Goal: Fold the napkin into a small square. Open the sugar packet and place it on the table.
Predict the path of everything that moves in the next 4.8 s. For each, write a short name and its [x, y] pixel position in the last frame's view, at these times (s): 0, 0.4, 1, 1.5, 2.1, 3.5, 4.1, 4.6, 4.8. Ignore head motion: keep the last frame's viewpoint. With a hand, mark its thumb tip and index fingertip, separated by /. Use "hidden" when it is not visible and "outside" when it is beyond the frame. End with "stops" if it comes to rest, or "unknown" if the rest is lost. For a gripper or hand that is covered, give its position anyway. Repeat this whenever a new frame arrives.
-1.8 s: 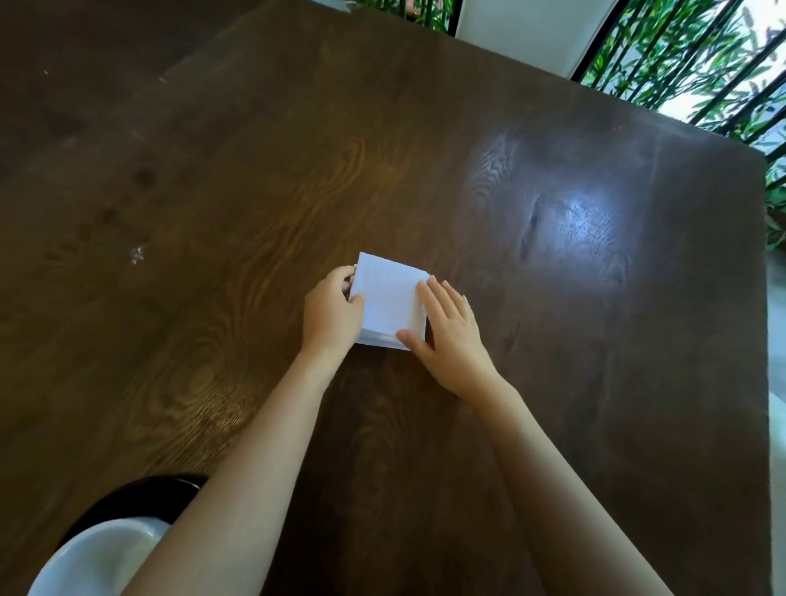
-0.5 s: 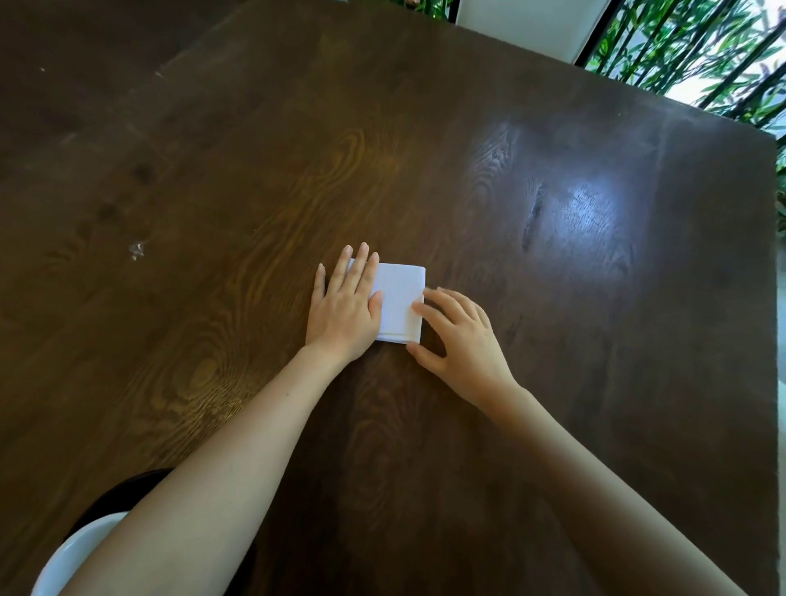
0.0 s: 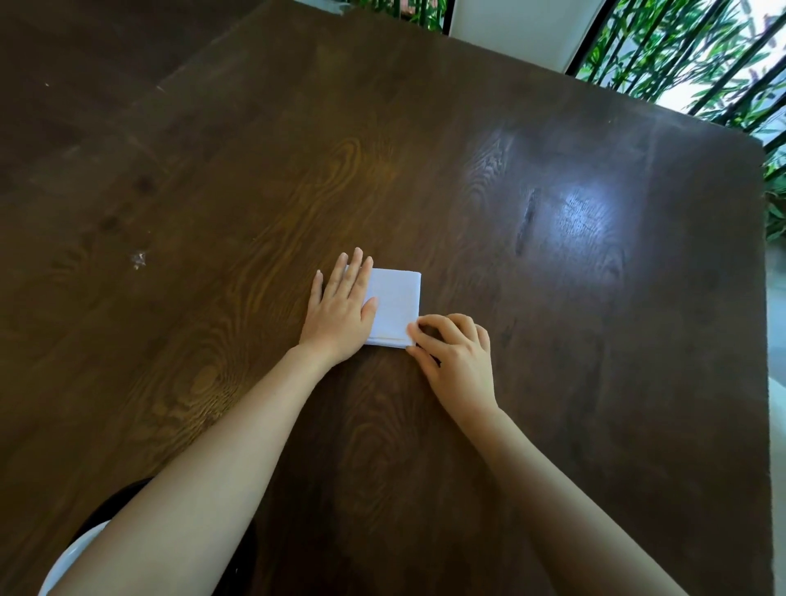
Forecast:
white folded napkin: [386, 307] [383, 310] [384, 332] [373, 451] outside outside outside stops
left hand: [374, 295]/[366, 255] [346, 307]/[318, 282] [369, 347]/[355, 323] [341, 504]/[344, 469] outside outside outside outside outside
right hand: [415, 345]/[413, 331] [422, 316]/[429, 307] [424, 338]/[423, 326] [423, 429]/[412, 425] [382, 581]/[376, 552] outside outside outside outside

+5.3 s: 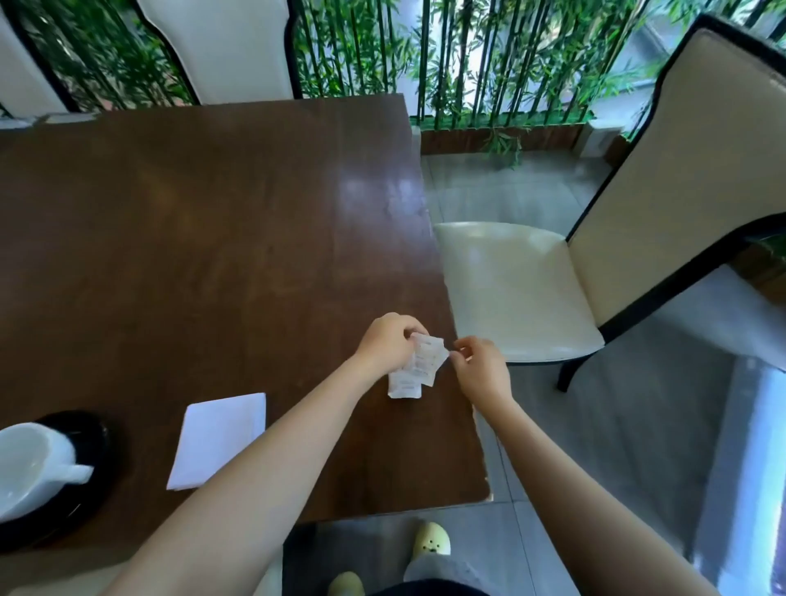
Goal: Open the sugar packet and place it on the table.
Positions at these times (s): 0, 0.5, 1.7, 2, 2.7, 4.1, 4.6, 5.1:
bunch of sugar packets: [420, 362] [423, 370] [400, 370] [399, 374] [368, 362] outside outside outside
left hand: [411, 333]/[425, 338] [430, 343]/[434, 325] [390, 364]/[385, 362] [391, 372]/[381, 369] [400, 385]/[352, 347] outside outside outside
right hand: [456, 350]/[457, 344] [441, 352]/[446, 351] [403, 352]/[402, 352] [408, 350]/[400, 349] [375, 355]/[370, 355] outside outside outside

